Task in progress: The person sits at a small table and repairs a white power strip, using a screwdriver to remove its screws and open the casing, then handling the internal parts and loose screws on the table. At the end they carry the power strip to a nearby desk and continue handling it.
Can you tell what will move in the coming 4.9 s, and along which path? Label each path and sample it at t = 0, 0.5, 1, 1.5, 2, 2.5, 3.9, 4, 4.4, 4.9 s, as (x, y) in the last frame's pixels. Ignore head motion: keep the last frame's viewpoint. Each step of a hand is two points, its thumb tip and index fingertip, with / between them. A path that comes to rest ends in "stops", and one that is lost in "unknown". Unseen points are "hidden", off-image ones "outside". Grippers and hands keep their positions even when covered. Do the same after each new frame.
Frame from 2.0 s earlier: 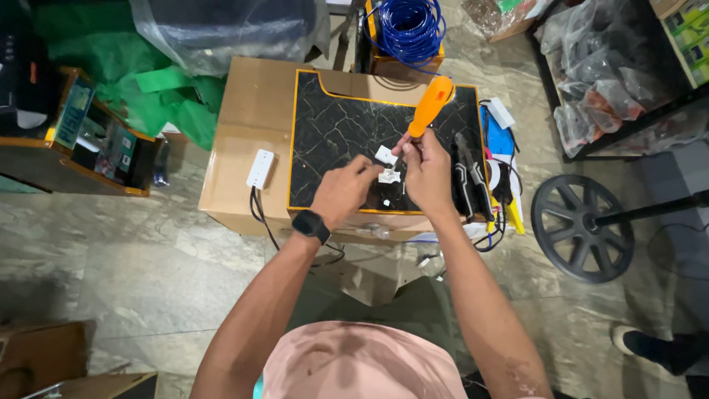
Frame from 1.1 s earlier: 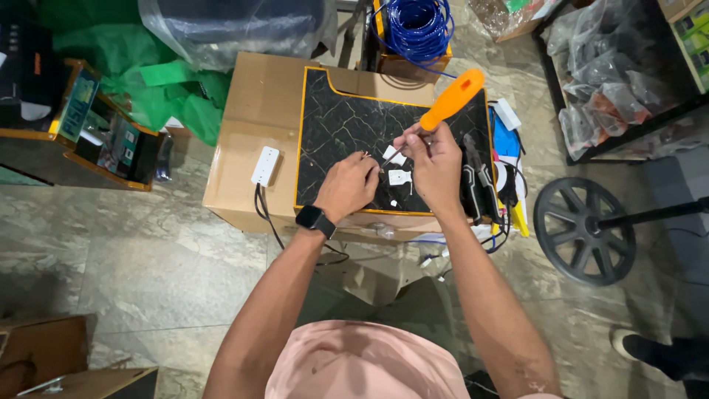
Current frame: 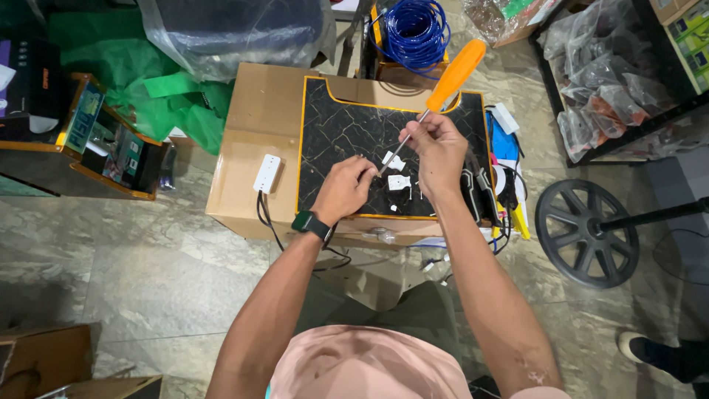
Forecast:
orange-handled screwdriver: (434, 103) (430, 95) (430, 96) (432, 97) (432, 99) (433, 101) (416, 148) stops
left hand: (372, 170)/(373, 170) (370, 168)/(372, 170) (372, 169)/(373, 170) (371, 169)/(372, 170) (370, 170)/(372, 171) (374, 175)/(383, 160) (364, 175)/(366, 174) stops
right hand: (412, 122)/(416, 119) (412, 122)/(407, 111) (412, 127)/(408, 112) (409, 129)/(411, 113) (411, 130)/(410, 115) (433, 139)/(437, 128) (373, 178)/(371, 172) (373, 181)/(371, 174) stops

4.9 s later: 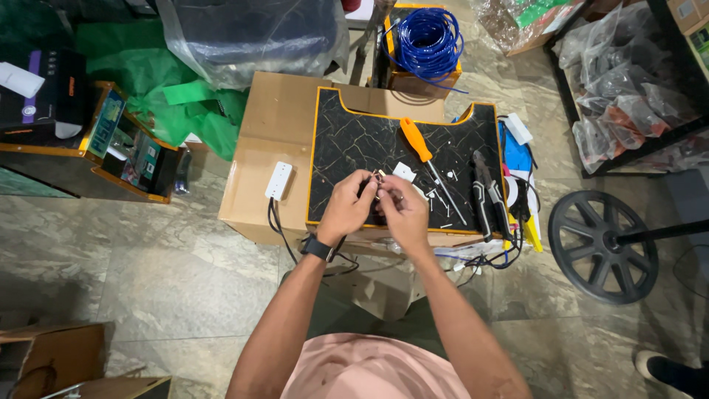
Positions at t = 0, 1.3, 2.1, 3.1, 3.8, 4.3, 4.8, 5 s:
right hand: (381, 192)/(383, 180) (393, 181)/(392, 180) (389, 186)/(390, 178) (386, 187)/(391, 174) (387, 191)/(392, 180) (391, 180)/(388, 187) (393, 180)/(391, 192) (398, 181)/(394, 191)

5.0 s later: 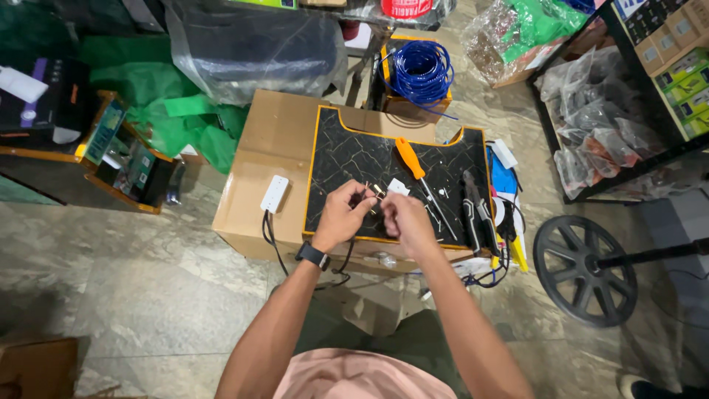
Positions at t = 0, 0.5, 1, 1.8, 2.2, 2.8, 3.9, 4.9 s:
left hand: (372, 199)/(367, 196) (376, 201)/(379, 194) (378, 204)/(378, 199) (369, 195)/(375, 199) (376, 202)/(381, 205) (379, 210)/(380, 208) (375, 202)/(369, 190) (371, 198)/(367, 173)
right hand: (391, 199)/(387, 208) (388, 200)/(388, 206) (384, 197)/(385, 195) (388, 200)/(387, 186) (389, 204)/(383, 196) (394, 207)/(392, 213) (394, 199)/(395, 207) (381, 204)/(382, 198)

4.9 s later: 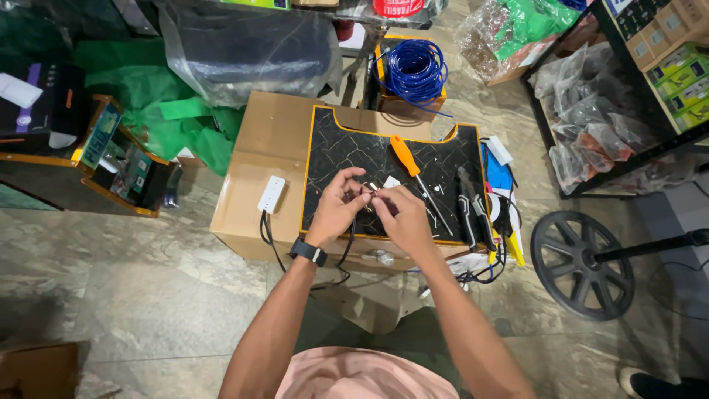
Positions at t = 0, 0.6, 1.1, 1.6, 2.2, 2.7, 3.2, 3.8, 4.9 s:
black power cord: (340, 264) (341, 263) (342, 263) (342, 265) (341, 265) (342, 266) (350, 270) (352, 272) (352, 266)
left hand: (368, 196)/(364, 172) (368, 195)/(358, 181) (368, 195)/(359, 182) (370, 197)/(361, 183) (372, 197)/(363, 183) (372, 195)/(377, 196) (372, 198)/(374, 198) (379, 205)/(377, 202) (373, 200)/(375, 187)
right hand: (378, 202)/(379, 197) (380, 199)/(381, 193) (386, 191)/(381, 196) (385, 194)/(379, 198) (385, 193)/(383, 190) (391, 202)/(392, 203) (377, 199)/(373, 189) (388, 192)/(389, 192) (390, 196)/(391, 188)

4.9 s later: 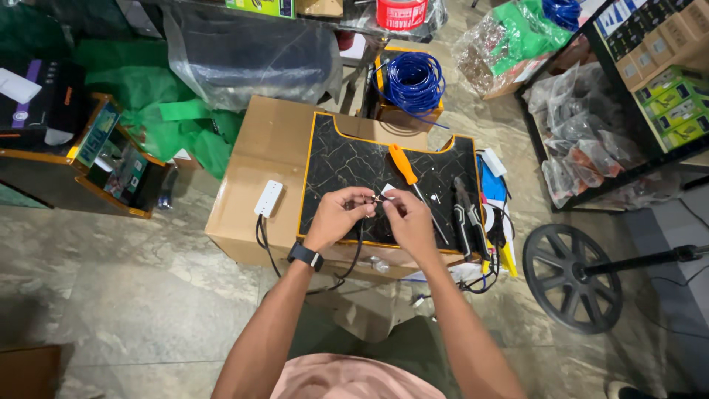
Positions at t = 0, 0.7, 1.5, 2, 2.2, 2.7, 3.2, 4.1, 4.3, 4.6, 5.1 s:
white plug casing half: (388, 190) (388, 190) (388, 190) (388, 190) (388, 190) (391, 192) (389, 193) (384, 196) (375, 195) (362, 189) (367, 195)
white plug casing half: hidden hidden (405, 216) (404, 215) (406, 217) hidden hidden hidden hidden hidden (421, 219)
left hand: (370, 207)/(372, 194) (351, 191)/(352, 187) (359, 193)/(360, 191) (355, 192)/(349, 194) (355, 199)/(354, 194) (359, 197)/(356, 189) (363, 200)/(361, 193) (350, 190)/(354, 188) (358, 197)/(354, 182) stops
right hand: (386, 203)/(387, 196) (367, 203)/(368, 200) (416, 205)/(412, 199) (410, 219)/(400, 201) (422, 219)/(408, 200) (398, 208)/(396, 186) (395, 196)/(393, 182) (387, 200)/(392, 188) (377, 196)/(382, 185) (370, 193)/(372, 184) (383, 209)/(385, 195)

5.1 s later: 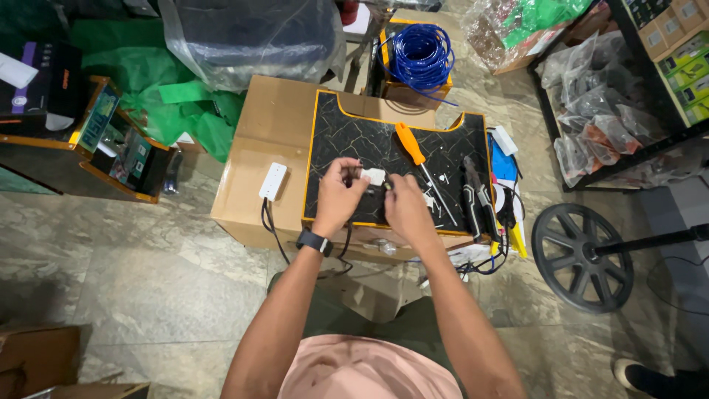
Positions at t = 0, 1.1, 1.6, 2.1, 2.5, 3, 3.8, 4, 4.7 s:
white plug casing half: (373, 176) (380, 187) (382, 189) stops
left hand: (369, 177)/(358, 164) (368, 179)/(369, 176) (375, 184)/(375, 179) (376, 186)/(373, 181) (378, 187)/(375, 182) stops
right hand: (390, 191)/(391, 177) (408, 173)/(404, 166) (392, 180)/(392, 174) (394, 180)/(389, 178) (391, 184)/(387, 181) stops

